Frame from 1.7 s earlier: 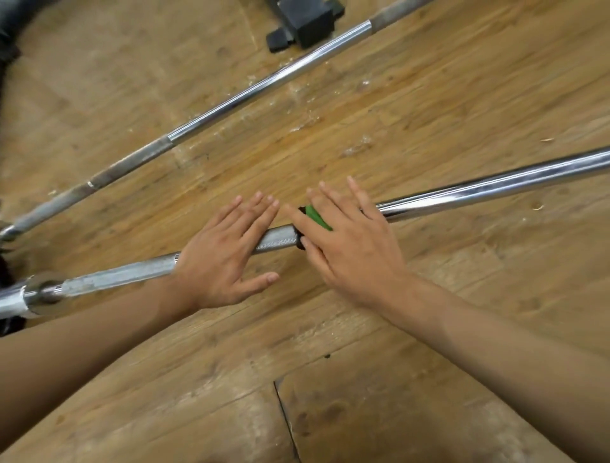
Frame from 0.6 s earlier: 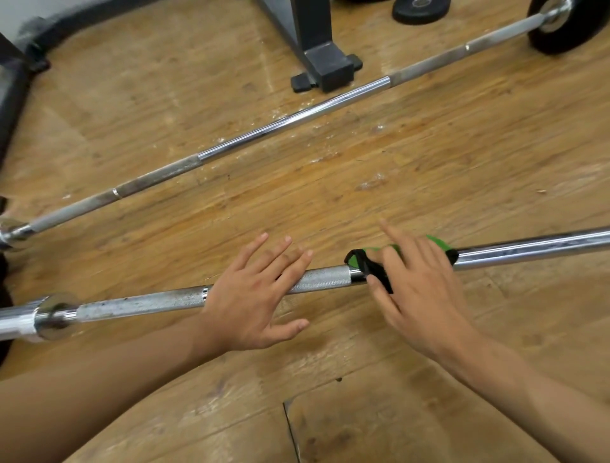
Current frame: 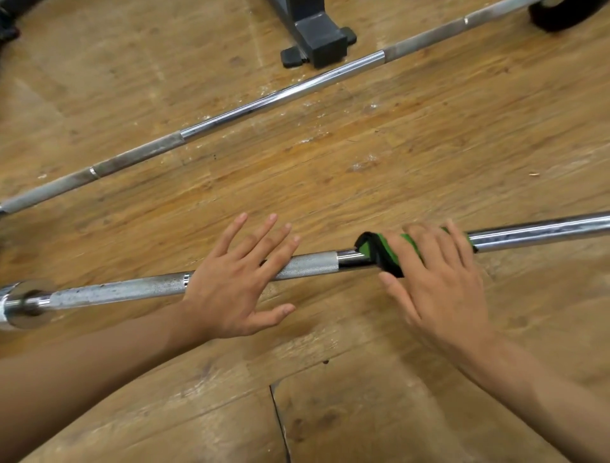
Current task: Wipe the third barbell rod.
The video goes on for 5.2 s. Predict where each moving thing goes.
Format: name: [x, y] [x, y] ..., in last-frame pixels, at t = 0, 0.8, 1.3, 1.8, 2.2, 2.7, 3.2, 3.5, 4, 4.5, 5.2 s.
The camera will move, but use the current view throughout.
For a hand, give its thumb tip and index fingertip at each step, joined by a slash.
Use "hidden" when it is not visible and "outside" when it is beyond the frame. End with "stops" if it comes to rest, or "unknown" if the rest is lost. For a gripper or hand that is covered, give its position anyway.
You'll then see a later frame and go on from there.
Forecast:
green cloth with black trim: [412, 249] [504, 220] [474, 222] [393, 244] [414, 253] [510, 265] [463, 309] [403, 341] [448, 369] [481, 394] [396, 370]
chrome barbell with black plates: [496, 239] [497, 226] [517, 222] [512, 232] [517, 244] [530, 270] [543, 306] [541, 337] [565, 374] [577, 402] [563, 372]
left hand: [295, 296]/[291, 232] [296, 286]/[289, 222] [295, 289]/[291, 218] [291, 317]/[299, 236] [294, 335]/[301, 249] [293, 365]/[304, 273] [295, 391]/[309, 311] [296, 426]/[315, 337] outside/[333, 376] outside/[339, 405] outside/[337, 376]
right hand: [386, 260]/[397, 230] [466, 211]/[475, 196] [432, 228]/[444, 203] [361, 265]/[359, 225] [364, 261]/[376, 238] [465, 259]/[464, 244] [429, 321]/[424, 284] [357, 369]/[360, 317] [402, 383]/[399, 340] [425, 408]/[430, 370] [347, 424]/[346, 348]

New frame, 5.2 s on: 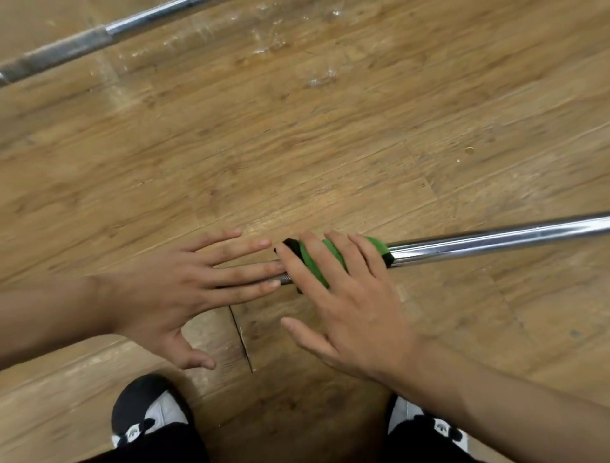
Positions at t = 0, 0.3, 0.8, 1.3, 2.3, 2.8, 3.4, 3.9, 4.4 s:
green cloth with black trim: [334, 258] [437, 219] [386, 175] [320, 141] [344, 116] [431, 113] [464, 154] [432, 210] [411, 255]
chrome barbell with black plates: [472, 243] [478, 210] [448, 158] [415, 116] [437, 91] [460, 99] [476, 147] [476, 202] [485, 246]
left hand: [230, 350]/[280, 267] [248, 309]/[279, 233] [266, 229]/[254, 156] [256, 185]/[259, 120] [255, 193]/[265, 117] [258, 204]/[266, 131] [263, 259]/[274, 180] [247, 285]/[282, 229] [245, 327]/[285, 274]
right hand: [287, 303]/[289, 243] [399, 243]/[401, 194] [358, 208]/[346, 162] [295, 173]/[284, 130] [293, 141]/[308, 97] [380, 123]/[400, 102] [417, 163]/[427, 141] [404, 216]/[401, 191] [380, 262]/[376, 234]

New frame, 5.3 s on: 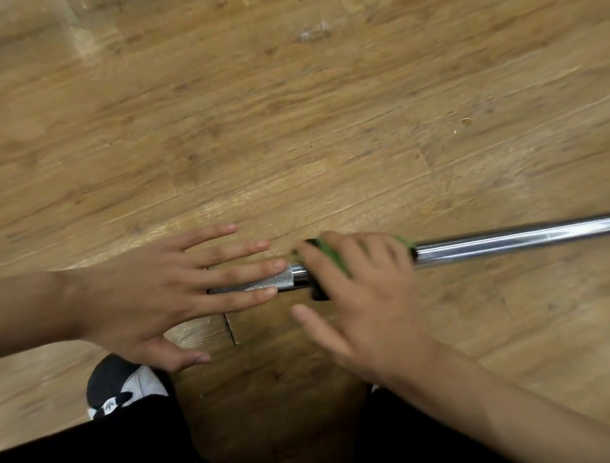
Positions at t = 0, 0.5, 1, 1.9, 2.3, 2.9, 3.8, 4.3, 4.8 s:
green cloth with black trim: [353, 261] [402, 228] [454, 172] [386, 104] [381, 77] [401, 51] [413, 51] [412, 56] [477, 47]
chrome barbell with black plates: [491, 242] [476, 206] [462, 173] [478, 80] [453, 47] [436, 24] [410, 6] [491, 33] [537, 32]
right hand: [296, 288]/[309, 245] [353, 228]/[366, 212] [409, 185]/[413, 152] [349, 141]/[352, 82] [329, 112]/[353, 50] [347, 76]/[392, 25] [389, 80]/[395, 22] [373, 95]/[370, 41] [437, 44]/[431, 33]

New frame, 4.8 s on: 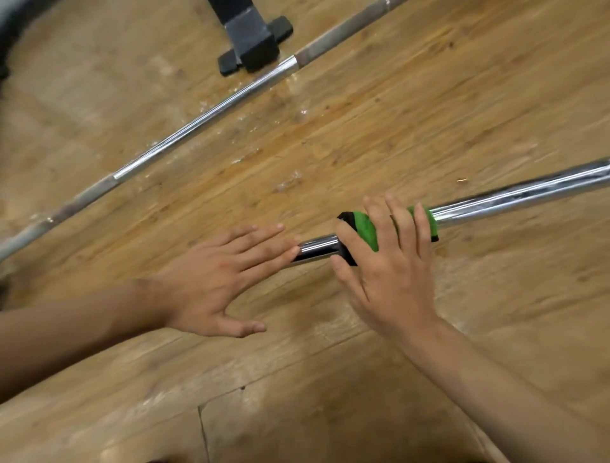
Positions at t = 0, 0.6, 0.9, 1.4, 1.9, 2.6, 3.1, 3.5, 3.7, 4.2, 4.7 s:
green cloth with black trim: [386, 231] [505, 185] [429, 203] [553, 160] [531, 177] [453, 238] [458, 287] [525, 322] [414, 352] [484, 314] [524, 236]
chrome barbell with black plates: [443, 215] [399, 215] [382, 218] [391, 215] [383, 224] [384, 261] [408, 303] [424, 340] [435, 345] [425, 319] [407, 267]
left hand: [272, 316]/[294, 241] [290, 307]/[313, 232] [291, 310]/[312, 230] [296, 292]/[325, 224] [304, 304]/[325, 219] [309, 351]/[334, 258] [322, 400]/[344, 302] [327, 426]/[352, 338] [326, 410]/[355, 345] [323, 376]/[349, 318] [326, 319]/[342, 262]
right hand: [337, 243]/[345, 218] [461, 199]/[470, 166] [365, 221]/[390, 190] [525, 155]/[519, 151] [510, 172]/[512, 149] [411, 233]/[422, 218] [410, 280]/[419, 270] [507, 317]/[487, 285] [374, 369]/[377, 315] [443, 329]/[450, 269] [490, 246]/[501, 199]

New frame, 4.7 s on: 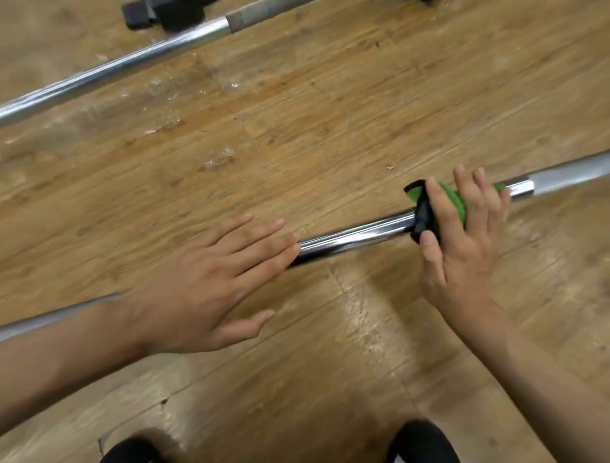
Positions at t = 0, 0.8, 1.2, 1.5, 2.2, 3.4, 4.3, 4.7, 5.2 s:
green cloth with black trim: [454, 205] [331, 181] [366, 158] [420, 143] [406, 143] [347, 255] [385, 274] [487, 231] [469, 218]
chrome barbell with black plates: [357, 237] [346, 169] [341, 167] [337, 165] [332, 169] [366, 252] [373, 285] [360, 284] [359, 262]
left hand: [275, 299]/[291, 236] [264, 257]/[279, 175] [264, 253]/[284, 178] [261, 252]/[281, 175] [263, 259]/[285, 180] [248, 339]/[287, 277] [273, 401]/[296, 300] [267, 384]/[296, 293] [260, 355]/[287, 273]
right hand: [428, 214]/[433, 174] [292, 219]/[294, 164] [330, 170]/[338, 137] [397, 155]/[402, 117] [369, 124]/[371, 136] [321, 269]/[313, 240] [348, 262]/[342, 267] [464, 220]/[452, 211] [448, 223]/[448, 196]

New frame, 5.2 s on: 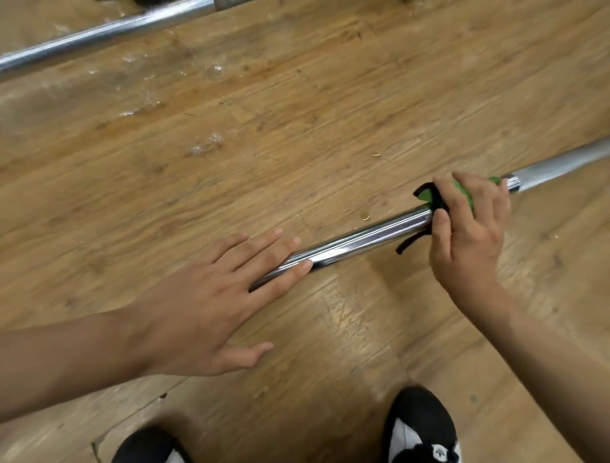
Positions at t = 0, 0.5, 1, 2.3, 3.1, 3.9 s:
green cloth with black trim: [459, 199] [365, 208] [398, 180] [523, 138] [510, 147] [574, 122]
chrome barbell with black plates: [367, 240] [352, 216] [353, 200] [421, 182] [430, 192] [412, 180]
left hand: [273, 334]/[298, 253] [263, 314]/[291, 229] [258, 288]/[279, 212] [458, 218]/[458, 140] [472, 225]/[472, 147] [461, 225]/[473, 147]
right hand: [442, 203]/[439, 179] [343, 219]/[339, 190] [377, 195]/[368, 162] [512, 146]/[515, 114] [488, 139]/[476, 141] [561, 110]/[549, 110]

